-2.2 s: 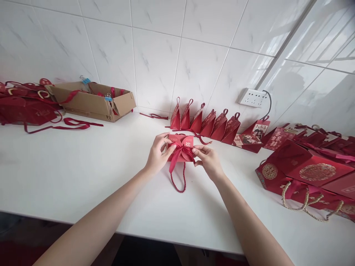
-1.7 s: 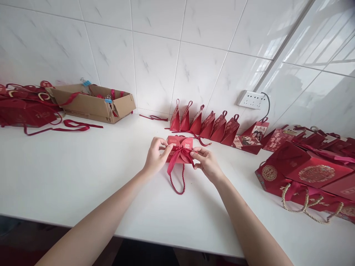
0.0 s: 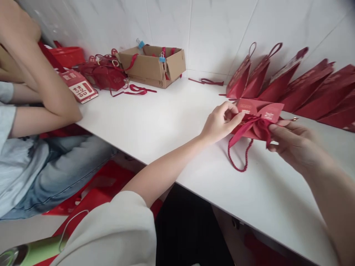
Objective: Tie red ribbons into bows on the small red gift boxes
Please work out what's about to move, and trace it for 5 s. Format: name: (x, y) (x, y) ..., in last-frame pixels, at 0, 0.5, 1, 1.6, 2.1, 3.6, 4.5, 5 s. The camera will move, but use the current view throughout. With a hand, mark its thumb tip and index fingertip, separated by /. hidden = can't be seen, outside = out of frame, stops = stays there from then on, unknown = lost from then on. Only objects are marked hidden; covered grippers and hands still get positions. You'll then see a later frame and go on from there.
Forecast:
pinkish-red gift box with gold lettering and ribbon bow: (257, 120) (258, 119) (250, 121) (261, 116) (250, 117) (265, 118) (253, 121) (249, 120)
left hand: (244, 113)/(235, 117) (246, 112)/(239, 114) (239, 109)/(236, 110) (244, 109)/(227, 117) (238, 113)/(229, 119) (227, 100)/(231, 111) (248, 119)/(239, 106) (243, 104)/(236, 104)
right hand: (268, 128)/(272, 130) (270, 126)/(273, 125) (271, 122)/(273, 125) (285, 120)/(288, 122) (262, 126)/(264, 135) (296, 117)/(264, 115) (302, 111)/(278, 113) (283, 119)/(277, 123)

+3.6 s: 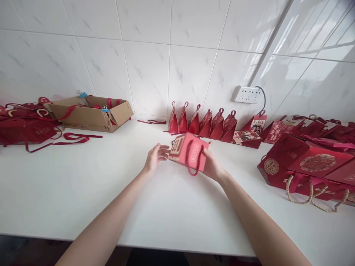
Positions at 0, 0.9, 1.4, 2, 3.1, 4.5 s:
pinkish-red gift box with gold lettering and ribbon bow: (189, 151) (181, 156) (179, 156) (178, 156) (175, 156) (178, 154)
left hand: (163, 144)/(170, 149) (177, 156)/(173, 145) (171, 147)/(170, 144) (180, 156)/(170, 144) (177, 153)/(165, 144) (170, 146)/(169, 141)
right hand: (200, 149)/(189, 148) (199, 147)/(192, 148) (193, 153)/(195, 154) (188, 163)/(195, 162) (179, 178)/(185, 182) (190, 154)/(193, 160)

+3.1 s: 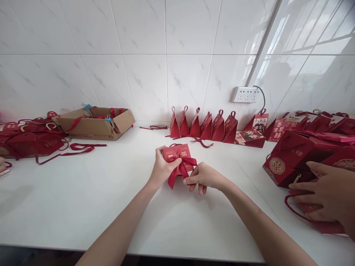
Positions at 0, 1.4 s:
left hand: (180, 158)/(167, 149) (172, 151)/(171, 145)
right hand: (182, 182)/(189, 186) (192, 157)/(196, 163)

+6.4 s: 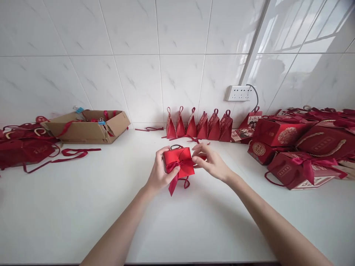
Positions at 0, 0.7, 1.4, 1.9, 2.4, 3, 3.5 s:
bright red gift box with gold emblem and ribbon bow: (179, 163) (177, 162) (181, 164) (183, 163) (184, 164) (192, 157) (205, 149)
left hand: (177, 165)/(168, 149) (179, 160)/(166, 150) (174, 158)/(167, 148) (172, 157)/(165, 167) (174, 157)/(166, 167) (165, 152)/(169, 159) (178, 161)/(180, 168)
right hand: (191, 158)/(193, 154) (186, 180)/(194, 190) (191, 164)/(200, 174) (195, 160)/(204, 171) (198, 160)/(203, 166) (205, 153)/(199, 146) (216, 144)/(198, 151)

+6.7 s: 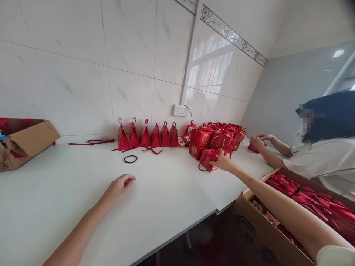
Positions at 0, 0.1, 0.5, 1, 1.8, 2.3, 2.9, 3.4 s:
red gift box with large Chinese characters and ribbon bow: (211, 160) (211, 160) (174, 163) (136, 173) (141, 171) stops
left hand: (134, 181)/(136, 182) (134, 181)/(136, 181) (146, 178)/(145, 172) (135, 173)/(122, 160) (140, 175)/(125, 165) (131, 168)/(127, 172) (143, 178)/(144, 178) (125, 165)/(126, 169)
right hand: (210, 161)/(218, 152) (209, 164)/(217, 152) (171, 174)/(178, 150) (151, 176)/(151, 161) (155, 159)/(158, 167) stops

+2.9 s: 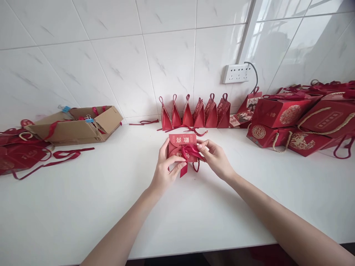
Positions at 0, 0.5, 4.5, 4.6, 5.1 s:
left hand: (184, 163)/(185, 163) (165, 147)/(166, 149) (178, 174)/(179, 169) (181, 181)/(179, 172) (183, 200)/(180, 187)
right hand: (198, 143)/(201, 151) (199, 141)/(201, 150) (237, 179)/(239, 172) (203, 178)/(203, 164) (189, 172)/(190, 167)

